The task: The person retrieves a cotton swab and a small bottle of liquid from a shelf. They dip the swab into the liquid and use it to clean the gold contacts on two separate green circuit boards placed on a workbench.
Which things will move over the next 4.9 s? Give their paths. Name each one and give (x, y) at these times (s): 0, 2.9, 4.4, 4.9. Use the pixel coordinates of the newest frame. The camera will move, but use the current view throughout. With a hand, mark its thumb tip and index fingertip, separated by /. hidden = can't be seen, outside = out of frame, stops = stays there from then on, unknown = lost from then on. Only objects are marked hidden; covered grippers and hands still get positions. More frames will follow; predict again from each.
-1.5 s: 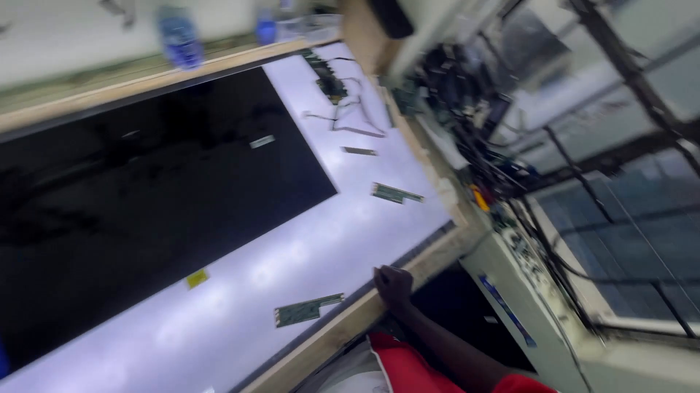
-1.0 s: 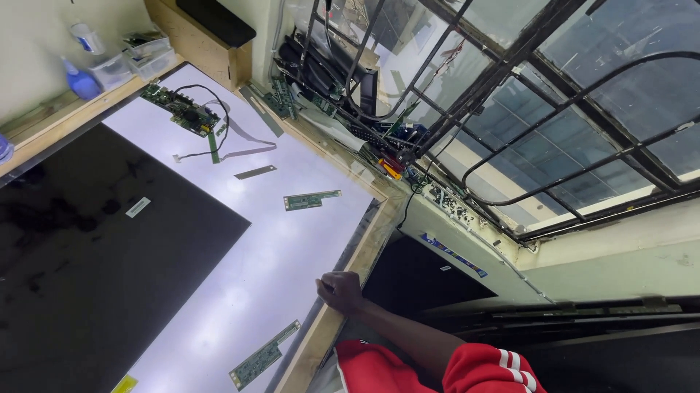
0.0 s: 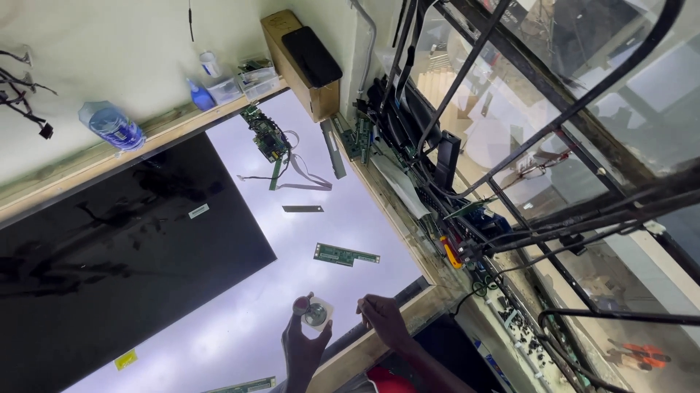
right hand: (360, 300)/(359, 317) (246, 59)/(238, 53) (197, 91)/(201, 76) (210, 90)/(205, 64)

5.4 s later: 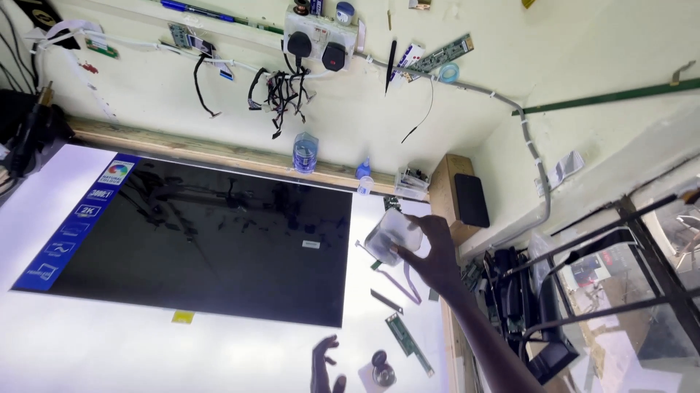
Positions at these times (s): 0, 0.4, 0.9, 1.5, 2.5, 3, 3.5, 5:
clear plastic box with hinged lid: (393, 237) outside outside outside outside outside outside outside
left hand: (336, 374)/(329, 337) outside/(311, 374) outside outside outside outside outside outside
right hand: (393, 249)/(405, 221) outside/(334, 384) outside outside outside outside outside outside

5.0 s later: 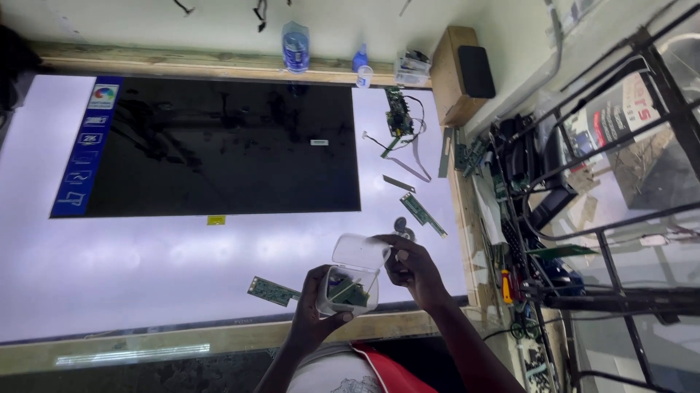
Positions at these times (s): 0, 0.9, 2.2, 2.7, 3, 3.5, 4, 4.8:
clear plastic box with hinged lid: (349, 288) (413, 286) (456, 200) (448, 210) stops
cotton swab: hidden hidden hidden (421, 236) (415, 238) (416, 244) (415, 245) (297, 302)
left hand: (352, 312)/(336, 270) (425, 297)/(412, 263) (317, 309)/(317, 298) (280, 294)/(262, 279) (278, 295)/(260, 279) (277, 295)/(258, 280) (277, 295)/(259, 281) (271, 311)/(255, 287)
right hand: (400, 255)/(373, 246) (433, 301)/(459, 256) (445, 226)/(461, 210) (424, 243)/(417, 232) (416, 241)/(411, 240) (412, 243)/(406, 243) (412, 243)/(406, 244) (304, 304)/(297, 302)

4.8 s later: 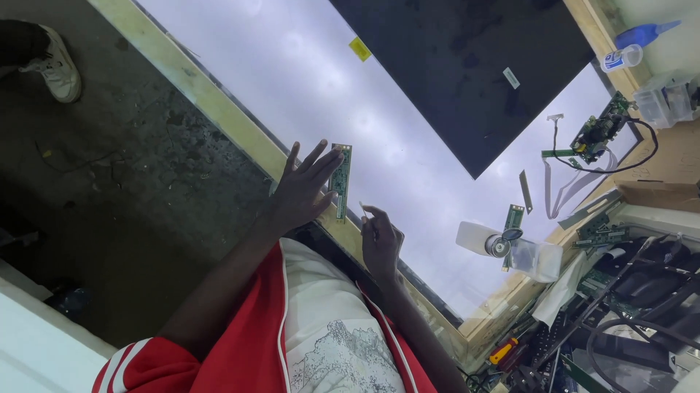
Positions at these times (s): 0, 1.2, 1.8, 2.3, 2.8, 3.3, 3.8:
cotton swab: (364, 211) (344, 188) (346, 188) (344, 197) (345, 195) (345, 196) (345, 186)
right hand: (368, 218)/(364, 210) (344, 190)/(343, 182) (347, 188)/(343, 180) (346, 200)/(343, 191) (348, 199)/(344, 189) (349, 201)/(344, 193) (349, 191)/(344, 181)

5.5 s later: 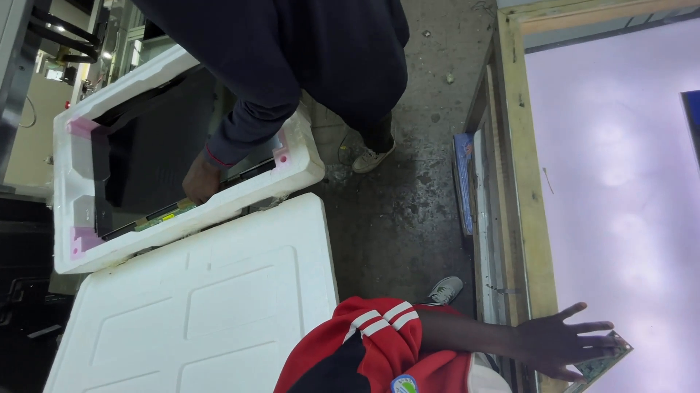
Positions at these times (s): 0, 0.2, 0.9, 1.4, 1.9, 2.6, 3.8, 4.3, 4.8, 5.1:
narrow green circuit board: (600, 362) (593, 351) (609, 373) (605, 374) (625, 386) (623, 391) (602, 374) (590, 370) outside outside
left hand: (581, 380)/(614, 349) (577, 375)/(616, 340) (588, 382)/(621, 357) (584, 381)/(620, 357) outside/(634, 367) outside/(634, 369) (584, 383)/(618, 354) (581, 381)/(601, 344) outside outside

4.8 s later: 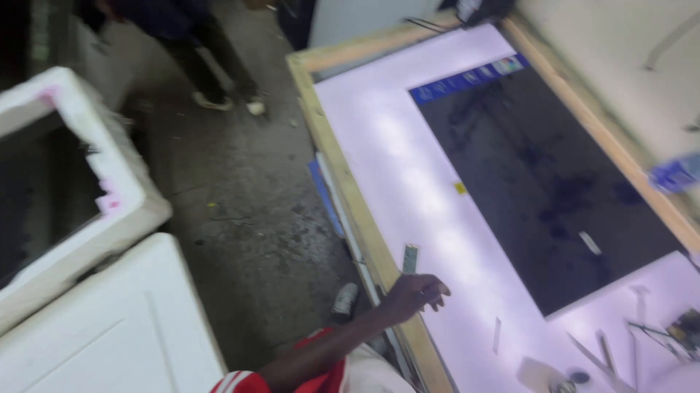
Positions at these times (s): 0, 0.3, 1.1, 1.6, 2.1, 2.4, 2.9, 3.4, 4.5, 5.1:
narrow green circuit board: (410, 261) (410, 261) (412, 244) (409, 242) stops
narrow green circuit board: hidden (443, 344) (427, 331) (427, 342) (426, 338) (427, 334) (426, 334) (425, 333) (427, 325) (425, 327)
left hand: (441, 285)/(446, 289) (456, 309)/(460, 325) (410, 265)/(418, 248) (413, 276)/(414, 245) (411, 273)/(414, 245) stops

